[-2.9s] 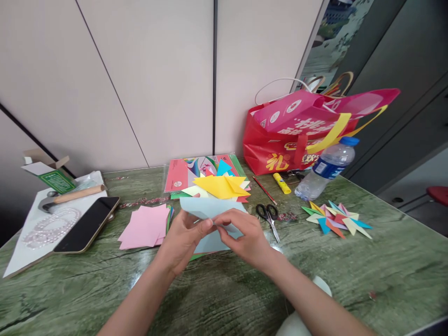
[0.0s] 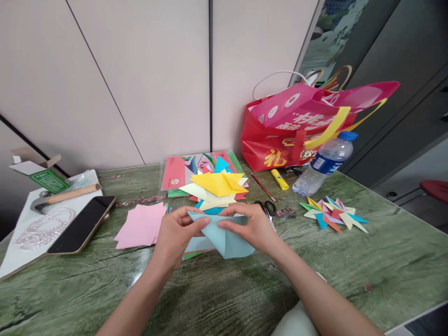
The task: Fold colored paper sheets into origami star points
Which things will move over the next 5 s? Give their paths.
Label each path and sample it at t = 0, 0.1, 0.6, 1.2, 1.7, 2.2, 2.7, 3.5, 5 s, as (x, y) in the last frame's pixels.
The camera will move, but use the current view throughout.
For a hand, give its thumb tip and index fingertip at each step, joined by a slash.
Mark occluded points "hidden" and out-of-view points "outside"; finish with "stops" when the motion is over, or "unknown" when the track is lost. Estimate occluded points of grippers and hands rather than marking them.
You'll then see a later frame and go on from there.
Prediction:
light blue paper sheet: (224, 234) (224, 234) (225, 234) (230, 233) (231, 233) (232, 233) (229, 232) (229, 231) (230, 223)
left hand: (214, 218)/(204, 215) (214, 218)/(204, 215) (214, 218)/(206, 214) (206, 214)/(206, 214) (204, 213)/(204, 210) (204, 214)/(203, 214) (214, 221)/(214, 214) (224, 226)/(225, 221) (228, 221)/(228, 234)
right hand: (219, 223)/(219, 220) (219, 223)/(219, 220) (220, 222)/(219, 221) (224, 220)/(223, 218) (225, 220)/(223, 218) (225, 221)/(224, 218) (224, 221)/(223, 218) (224, 218)/(224, 214) (229, 206)/(232, 204)

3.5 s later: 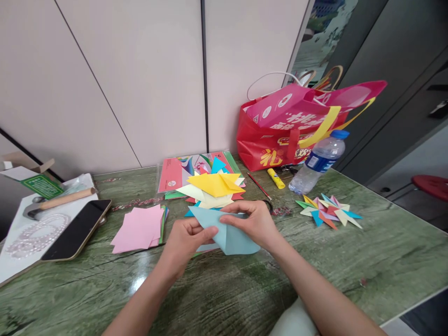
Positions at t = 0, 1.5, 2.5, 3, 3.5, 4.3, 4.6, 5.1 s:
light blue paper sheet: (225, 231) (226, 223) (218, 257) (206, 280) (201, 276) (192, 225) (188, 218) (186, 209)
left hand: (220, 227)/(222, 222) (224, 222)/(224, 235) (217, 228)/(207, 245) (214, 236)/(200, 249) (213, 236)/(198, 251) (186, 207)/(183, 215) (176, 201)/(173, 205) (173, 202)/(173, 198)
right hand: (220, 219)/(220, 215) (225, 207)/(228, 205) (221, 216)/(220, 196) (216, 231)/(212, 231) (222, 227)/(219, 232) (226, 209)/(226, 203) (215, 227)/(205, 222) (209, 229)/(210, 227)

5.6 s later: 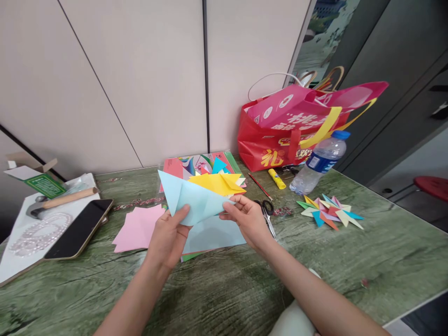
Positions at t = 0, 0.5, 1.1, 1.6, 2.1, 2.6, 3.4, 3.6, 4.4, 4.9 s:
light blue paper sheet: (190, 200) (193, 196) (180, 206) (180, 208) (178, 207) (179, 207) (181, 209) (168, 204) (170, 204) (174, 201)
left hand: (193, 206)/(192, 197) (198, 206)/(198, 193) (205, 213)/(193, 199) (204, 212)/(195, 205) (203, 213)/(192, 210) (203, 212)/(194, 209) (201, 210)/(193, 208) (193, 205)/(187, 201) (191, 204)/(184, 194) (198, 208)/(185, 200)
right hand: (225, 205)/(227, 204) (225, 204)/(227, 206) (212, 220)/(217, 209) (211, 220)/(217, 213) (210, 221)/(215, 221) (210, 221)/(215, 224) (210, 223)/(215, 224) (211, 222)/(212, 220) (214, 219)/(215, 223) (211, 221)/(216, 222)

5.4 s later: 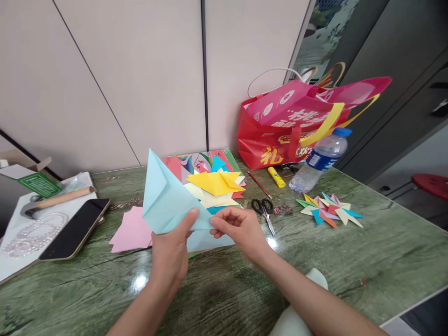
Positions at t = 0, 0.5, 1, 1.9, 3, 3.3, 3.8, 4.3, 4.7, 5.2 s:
light blue paper sheet: (171, 200) (170, 201) (170, 199) (183, 201) (196, 197) (193, 195) (192, 201) (205, 183) (231, 178) (231, 196)
light blue paper sheet: (209, 241) (209, 241) (209, 241) (209, 241) (209, 241) (209, 241) (209, 241) (209, 241) (218, 231) (216, 232)
left hand: (197, 207)/(182, 198) (198, 207)/(182, 197) (198, 208)/(183, 198) (204, 211)/(198, 201) (210, 225)/(207, 224) (200, 220)/(197, 216) (180, 208)/(174, 202) (180, 205)/(177, 194) (189, 251)/(199, 228) (188, 252)/(196, 238)
right hand: (209, 220)/(214, 223) (209, 221)/(214, 224) (207, 224)/(214, 225) (208, 241)/(203, 224) (214, 235)/(208, 212) (214, 237)/(207, 214) (215, 238)/(206, 216) (223, 217)/(217, 201) (228, 202)/(230, 182) (218, 251)/(207, 226)

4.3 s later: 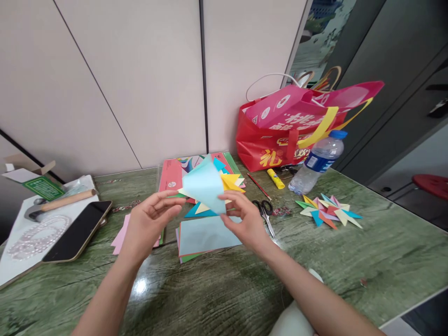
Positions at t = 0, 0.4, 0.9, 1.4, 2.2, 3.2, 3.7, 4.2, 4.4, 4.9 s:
light blue paper sheet: (205, 185) (230, 179) (230, 197) (230, 197) (226, 194) (210, 192) (207, 197) (200, 186) stops
light blue paper sheet: (211, 234) (218, 232) (216, 233) (218, 234) (224, 242) (229, 246) (224, 241) (220, 240) (220, 241) (209, 219)
orange paper sheet: hidden hidden hidden hidden hidden (218, 229) (214, 240) (209, 254) (207, 260) (200, 253)
left hand: (181, 206)/(178, 195) (190, 252)/(199, 229) (189, 253)/(196, 239) (188, 258)/(196, 241) (186, 271)/(201, 251) (185, 255)/(195, 262) (190, 254)/(194, 262) (191, 249)/(200, 243) (199, 248)/(199, 245) (189, 206)/(184, 200)
right hand: (223, 218)/(216, 202) (227, 203)/(230, 183) (218, 252)/(207, 227) (233, 216)/(228, 211) (226, 204)/(230, 193) (221, 206)/(217, 189) (220, 215)/(215, 208) (206, 234)/(203, 233) (204, 256)/(204, 252) (216, 220)/(218, 224)

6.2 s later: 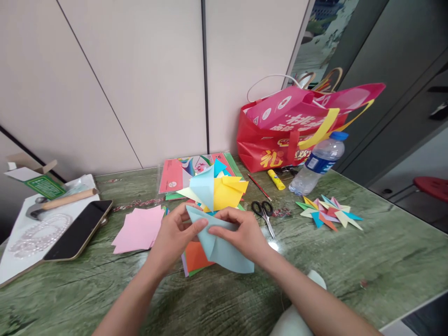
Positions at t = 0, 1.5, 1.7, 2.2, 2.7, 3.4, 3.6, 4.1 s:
left hand: (209, 219)/(204, 213) (198, 214)/(202, 207) stops
right hand: (209, 230)/(213, 227) (214, 226)/(212, 219) (216, 225)/(212, 218) (216, 225)/(213, 216) (218, 224)/(215, 216) (217, 225)/(217, 217) stops

